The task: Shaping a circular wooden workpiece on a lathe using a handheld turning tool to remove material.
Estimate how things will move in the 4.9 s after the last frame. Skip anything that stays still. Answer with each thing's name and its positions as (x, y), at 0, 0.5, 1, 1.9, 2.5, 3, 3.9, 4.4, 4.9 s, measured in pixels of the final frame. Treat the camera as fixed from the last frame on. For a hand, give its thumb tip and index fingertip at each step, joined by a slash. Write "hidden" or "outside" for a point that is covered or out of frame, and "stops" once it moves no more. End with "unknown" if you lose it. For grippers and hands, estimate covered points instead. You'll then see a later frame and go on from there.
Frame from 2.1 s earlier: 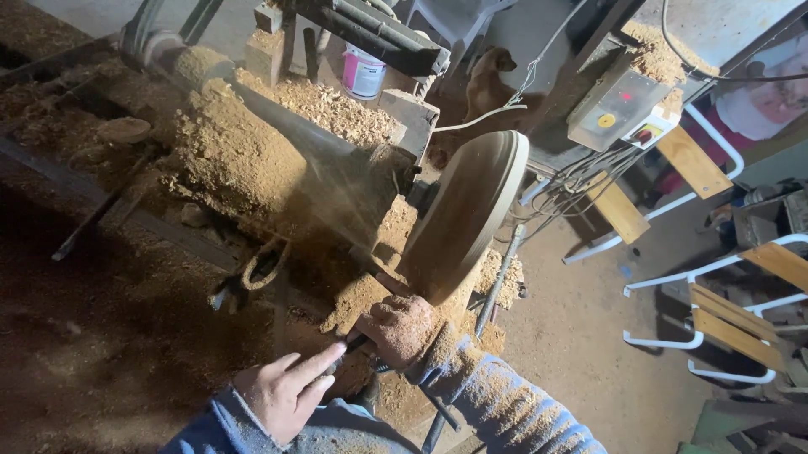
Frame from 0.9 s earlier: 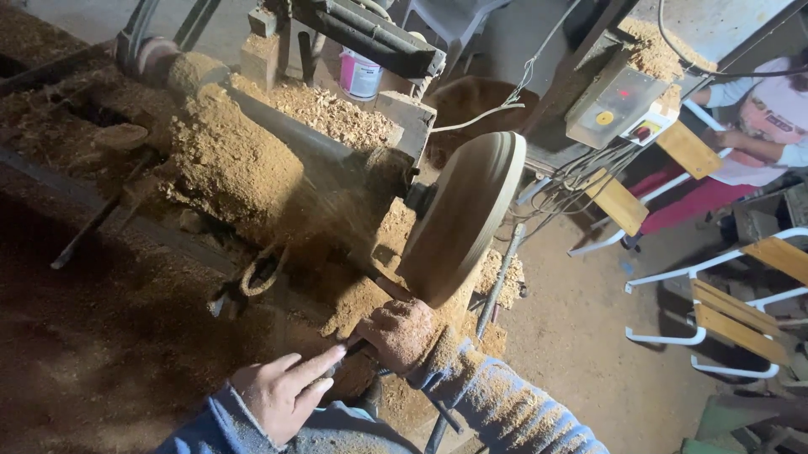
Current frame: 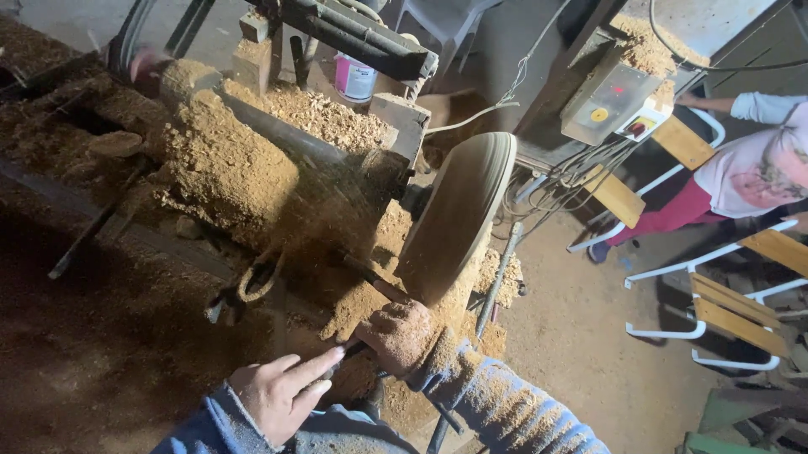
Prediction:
right hand: (419, 299)/(413, 308) (357, 336)/(352, 336) (405, 290)/(395, 294) (402, 299)/(395, 307) (376, 310)/(388, 322) (409, 309)/(409, 321) (406, 304)/(401, 310) (399, 294)/(396, 310) (391, 285)/(390, 312)

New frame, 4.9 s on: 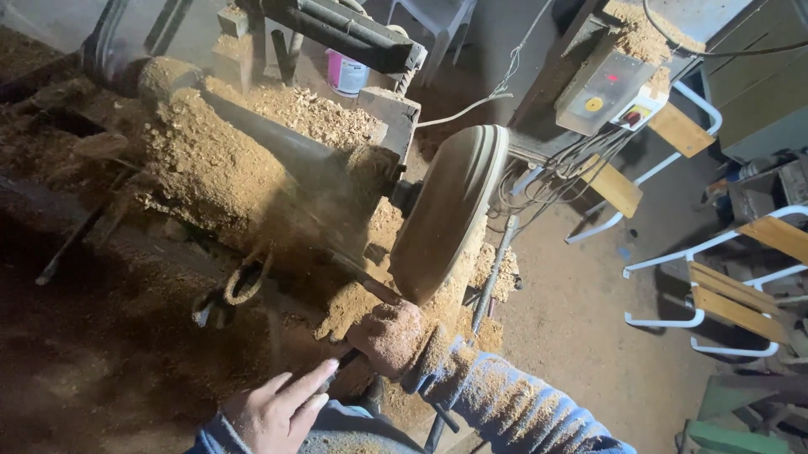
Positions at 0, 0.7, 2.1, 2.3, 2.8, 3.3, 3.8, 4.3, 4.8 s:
narrow turning chisel with brown handle: (348, 354) (350, 355) (343, 377) (326, 426) outside (503, 405) (470, 323) (461, 332) (461, 332)
left hand: (319, 391)/(330, 362) (321, 390)/(333, 361) (302, 417)/(315, 383) (284, 449)/(302, 415) outside outside/(449, 440) outside outside (337, 335)/(342, 347)
right hand: (382, 285)/(381, 312) (407, 313)/(399, 312) (357, 362)/(357, 367) (339, 453)/(337, 426) outside (524, 385)/(523, 405) (473, 311)/(480, 326) (485, 353)/(482, 369) outside

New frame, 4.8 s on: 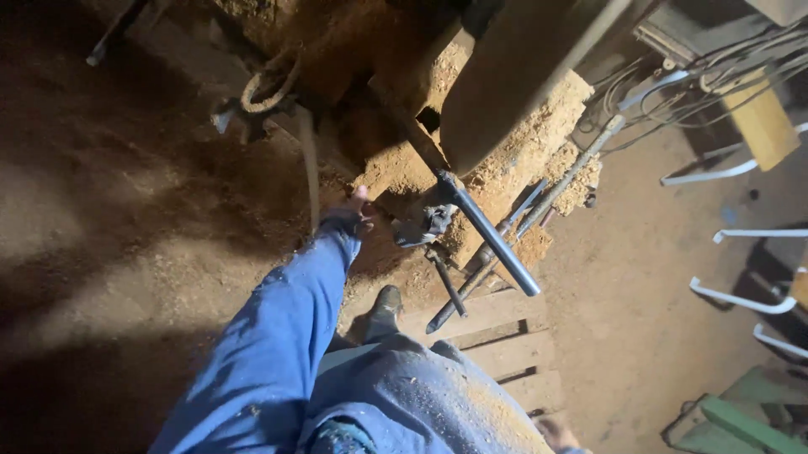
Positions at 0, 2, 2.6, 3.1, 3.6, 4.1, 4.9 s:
wide flat dark steel turning tool: hidden (230, 320) (289, 313) (318, 306) (337, 232) (347, 219) (359, 215)
left hand: (364, 184)/(367, 198) (160, 302)/(173, 297) unknown
right hand: (530, 412)/(536, 412) (316, 280)/(290, 272) (387, 295)/(366, 273) (405, 275)/(389, 259) (342, 281)/(328, 287) (348, 192)/(341, 156) (351, 197)/(365, 186)

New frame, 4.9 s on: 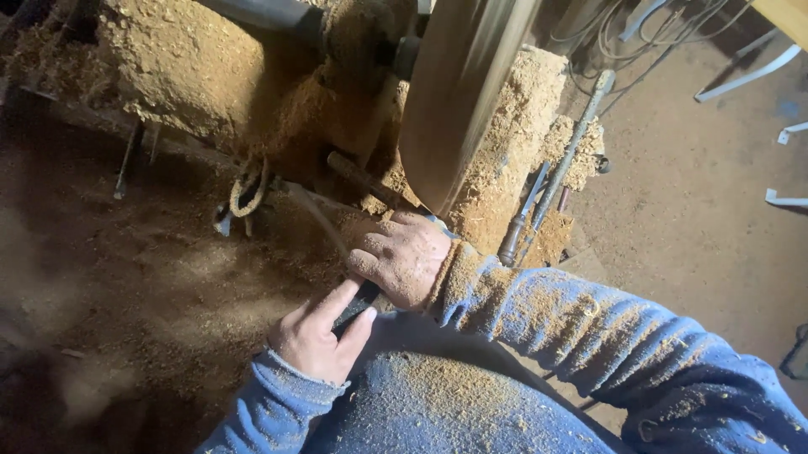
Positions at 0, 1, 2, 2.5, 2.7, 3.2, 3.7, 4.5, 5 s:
wide flat dark steel turning tool: (366, 293) (358, 285) (351, 272) (353, 270) (352, 268) (359, 264) (357, 258) (348, 245) (351, 243)
left hand: (367, 312)/(356, 279) (359, 301)/(354, 268) (350, 292)/(339, 269) (354, 288)/(351, 257) (353, 285)/(354, 255) (359, 282)/(357, 251) (353, 274)/(358, 244) (353, 261)/(354, 232) (353, 262)/(353, 232)
right hand: (353, 282)/(363, 267) (356, 266)/(349, 251) (338, 284)/(350, 245) (353, 249)/(328, 237) (349, 251)/(322, 237) (348, 254)/(325, 232) (342, 250)/(319, 225) (321, 226)/(298, 220) (337, 232)/(309, 216)

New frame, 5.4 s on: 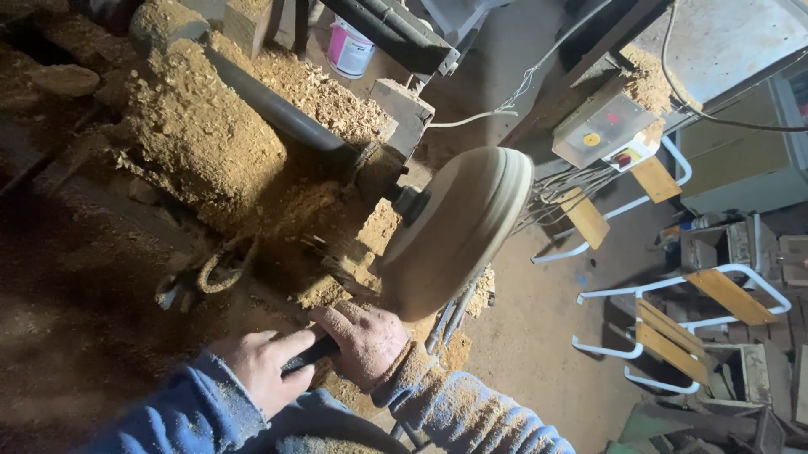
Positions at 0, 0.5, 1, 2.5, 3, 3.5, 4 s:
wide flat dark steel turning tool: (322, 347) (325, 354) (327, 359) (339, 386) (334, 396) (333, 400) (340, 392)
left hand: (309, 367)/(313, 337) (312, 376)/(314, 344) (312, 378)/(321, 345) (330, 406)/(326, 376) (336, 413)/(338, 382) (338, 417)/(336, 389) (334, 409)/(326, 386)
right hand: (333, 336)/(312, 316) (331, 332)/(307, 321) (331, 350)/(311, 322) (335, 362)/(331, 358) (329, 371)/(315, 352) (322, 378)/(306, 363) (339, 363)/(326, 355)

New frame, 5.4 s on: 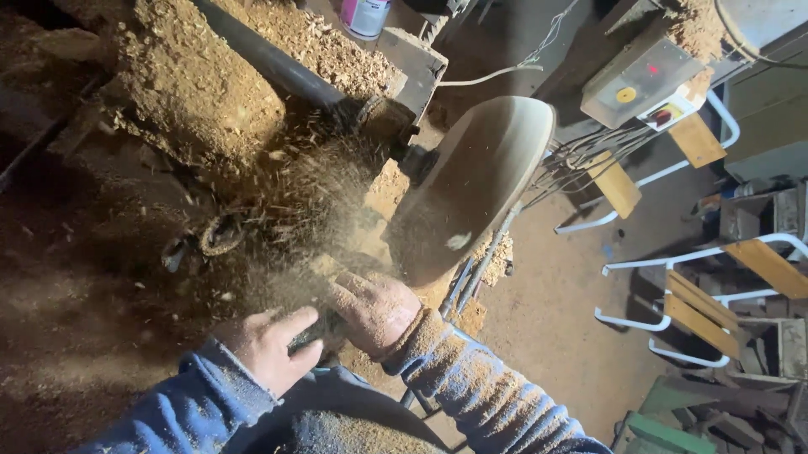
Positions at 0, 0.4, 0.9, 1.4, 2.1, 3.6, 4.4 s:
wide flat dark steel turning tool: (323, 322) (323, 316) (321, 307) (318, 298) (310, 292) (305, 301) (314, 321)
left hand: (317, 341)/(316, 314) (313, 336)/(312, 311) (311, 328)/(313, 300) (308, 320)/(309, 293) (304, 316)/(298, 287) (306, 321)/(294, 297) (313, 344)/(301, 315)
right hand: (337, 307)/(324, 288) (349, 315)/(344, 314) (337, 300)/(320, 265) (322, 289)/(308, 258) (306, 276)/(294, 248) (300, 314)/(305, 263) (305, 340)/(311, 283)

